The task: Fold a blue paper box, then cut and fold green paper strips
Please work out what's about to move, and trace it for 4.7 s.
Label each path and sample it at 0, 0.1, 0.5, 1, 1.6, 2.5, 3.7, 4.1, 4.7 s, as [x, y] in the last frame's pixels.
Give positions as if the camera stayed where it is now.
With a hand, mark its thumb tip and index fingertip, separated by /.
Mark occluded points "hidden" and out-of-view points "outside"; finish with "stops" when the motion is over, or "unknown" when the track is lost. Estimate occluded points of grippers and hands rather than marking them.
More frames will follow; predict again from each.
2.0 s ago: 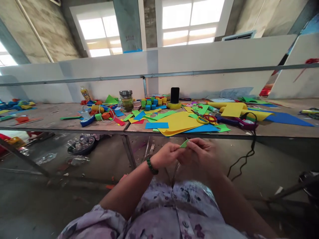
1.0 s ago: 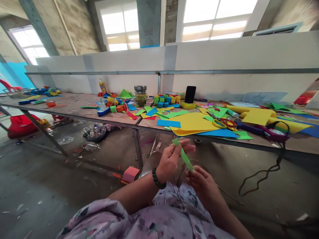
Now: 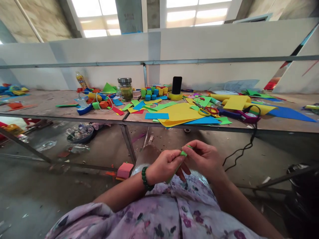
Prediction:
green paper strip: [183, 153] [186, 153] [183, 152] [180, 156] [168, 142] [158, 133] [153, 132] [156, 134] [157, 135]
scissors with yellow and red handles: [207, 110] [207, 110] [207, 110] [207, 110] [207, 110] [207, 110] hidden [187, 168] [188, 169]
left hand: [190, 156]/[186, 165] [192, 159]/[186, 167] [179, 154]/[174, 158] [178, 159]/[174, 159] [176, 148]/[176, 150] [165, 142]/[164, 145] [167, 141]/[165, 141] [170, 145]/[169, 143] [171, 147]/[170, 145]
right hand: [185, 146]/[186, 151] [187, 144]/[188, 149] [191, 148]/[192, 151] [190, 153]/[193, 149] [181, 154]/[184, 154] [211, 106]/[212, 105] unknown

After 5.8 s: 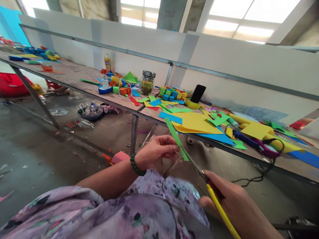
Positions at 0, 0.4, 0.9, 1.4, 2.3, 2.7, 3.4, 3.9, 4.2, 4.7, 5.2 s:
green paper strip: [176, 139] [173, 140] [174, 144] [176, 147] [176, 150] [175, 148] [178, 154] [179, 155] [179, 157] [180, 159] [181, 163]
scissors with yellow and red handles: [206, 181] [205, 179] [204, 181] [205, 182] [204, 183] [201, 179] [201, 178] [200, 179] [199, 179] [199, 182] [199, 182]
left hand: [182, 149]/[178, 147] [183, 152]/[181, 150] [184, 155]/[183, 155] [179, 148]/[177, 149] [180, 153]/[177, 152] [178, 151]/[175, 151] [179, 154]/[174, 152] [178, 155]/[173, 152] [178, 156]/[173, 153] [178, 157]/[173, 153] [180, 158]/[173, 154]
right hand: [197, 195]/[199, 178] [196, 193]/[201, 174] [197, 197]/[200, 175] [198, 197]/[202, 177] [196, 195]/[199, 176] [194, 195]/[199, 174] [192, 195]/[198, 172] [191, 197]/[197, 174] [191, 199]/[195, 174] [188, 200]/[193, 177] [190, 202]/[194, 177]

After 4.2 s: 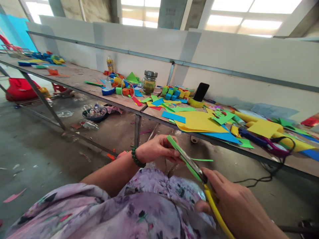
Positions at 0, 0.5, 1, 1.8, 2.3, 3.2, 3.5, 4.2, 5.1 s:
green paper strip: [183, 156] [184, 158] [185, 162] [185, 162] [184, 158] [188, 167] [187, 174] [179, 161] [162, 120]
scissors with yellow and red handles: [204, 179] [205, 181] [205, 182] [204, 182] [207, 182] [205, 184] [221, 153] [189, 147] [212, 119]
left hand: [182, 155]/[177, 152] [182, 156]/[177, 153] [184, 158]/[177, 154] [183, 158]/[178, 155] [181, 150]/[180, 152] [183, 158]/[183, 163] [185, 152]/[180, 161] [180, 145]/[173, 152] [159, 123]/[154, 122]
right hand: [197, 199]/[200, 174] [194, 200]/[198, 177] [196, 202]/[199, 176] [195, 193]/[198, 179] [201, 194]/[199, 183] [197, 201]/[197, 181] [207, 155]/[205, 145] [177, 155]/[177, 143] [213, 107]/[213, 108]

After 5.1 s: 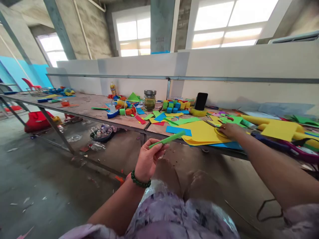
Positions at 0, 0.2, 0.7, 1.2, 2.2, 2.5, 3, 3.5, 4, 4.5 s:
green paper strip: [167, 140] [173, 142] [202, 177] [216, 167] [214, 165] [210, 171] [209, 208] [205, 211] [228, 168] [217, 169]
left hand: [164, 144]/[159, 143] [168, 148]/[162, 148] [204, 179]/[204, 186] [211, 187]/[209, 193] [206, 179]/[204, 187] [205, 177]/[202, 191] [204, 176]/[206, 183] [204, 177]/[207, 180] [202, 181]/[210, 187] [204, 184]/[204, 191]
right hand: [216, 117]/[217, 117] [204, 123]/[198, 133] [207, 152]/[214, 167] [213, 161]/[214, 166] [199, 170]/[201, 177] [199, 175]/[200, 180] [204, 188]/[196, 182] [201, 188]/[194, 183] [208, 173]/[209, 181] [205, 173]/[207, 180]

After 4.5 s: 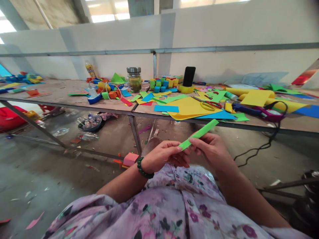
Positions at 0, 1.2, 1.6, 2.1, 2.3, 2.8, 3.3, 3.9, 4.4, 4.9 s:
green paper strip: [198, 134] [203, 140] [198, 163] [181, 163] [177, 154] [182, 147] [185, 152] [178, 132] [188, 133] [193, 134]
left hand: [187, 148]/[188, 154] [186, 151]/[185, 159] [188, 144]/[187, 154] [182, 142]/[190, 142] [182, 143]/[188, 146] [181, 149]/[181, 157] [181, 142]/[189, 144] [185, 150]/[190, 148] [186, 152]/[187, 153] [181, 147]/[181, 154]
right hand: [188, 139]/[190, 145] [186, 147]/[186, 154] [185, 156]/[181, 152] [186, 153]/[180, 147] [189, 147]/[188, 143] [184, 145]/[185, 150] [196, 148]/[197, 150] [187, 153]/[182, 152] [185, 147]/[186, 147] [183, 145]/[185, 150]

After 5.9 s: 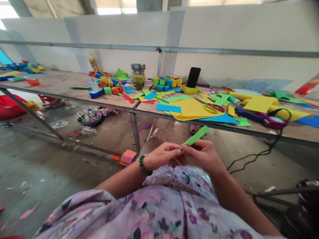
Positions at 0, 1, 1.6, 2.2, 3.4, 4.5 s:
green paper strip: [196, 137] [207, 154] [198, 171] [182, 151] hidden [199, 145]
left hand: [187, 150]/[188, 158] [184, 151]/[178, 161] [186, 150]/[184, 161] [186, 148]/[192, 153] [190, 151]/[187, 162] [184, 149]/[184, 155]
right hand: [183, 145]/[184, 151] [189, 151]/[188, 152] [192, 160]/[185, 152] [192, 158]/[186, 147] [183, 148]/[185, 152] [187, 146]/[187, 146]

